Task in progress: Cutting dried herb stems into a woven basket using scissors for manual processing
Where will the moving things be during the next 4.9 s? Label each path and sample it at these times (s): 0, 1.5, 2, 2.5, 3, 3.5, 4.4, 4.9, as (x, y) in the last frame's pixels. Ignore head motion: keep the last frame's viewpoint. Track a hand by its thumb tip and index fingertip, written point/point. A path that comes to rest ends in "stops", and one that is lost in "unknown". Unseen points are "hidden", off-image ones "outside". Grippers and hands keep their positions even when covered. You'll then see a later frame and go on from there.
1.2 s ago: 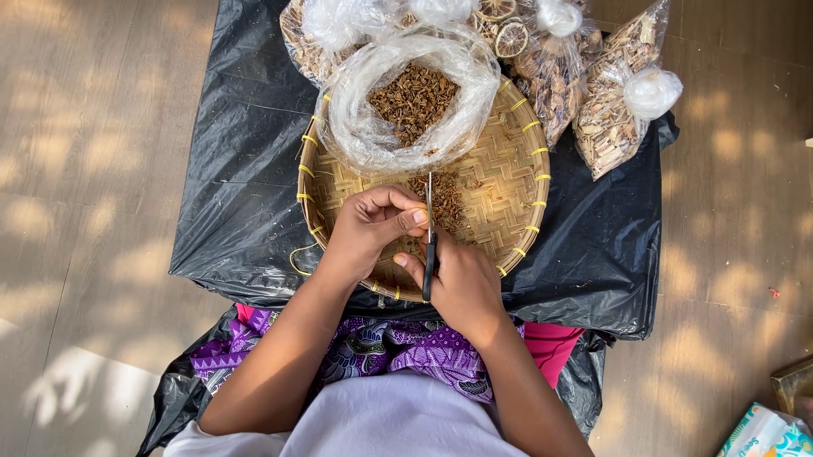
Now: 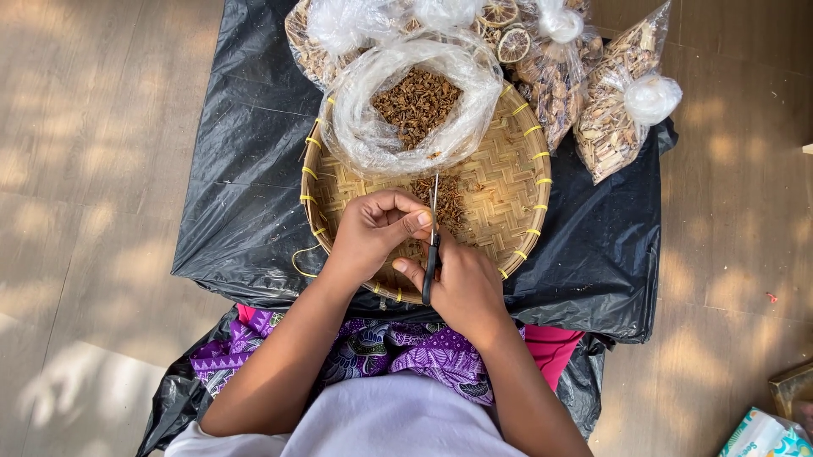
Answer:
pinch of dried herb stems: hidden hidden hidden (395, 109) (431, 198) (435, 224) stops
left hand: (427, 216)/(426, 216) (390, 129)/(410, 120) (389, 100)/(390, 96) (395, 114)/(398, 104) (426, 202)/(428, 189) (430, 233)/(429, 221) (427, 224)/(423, 214) (432, 223)/(429, 213)

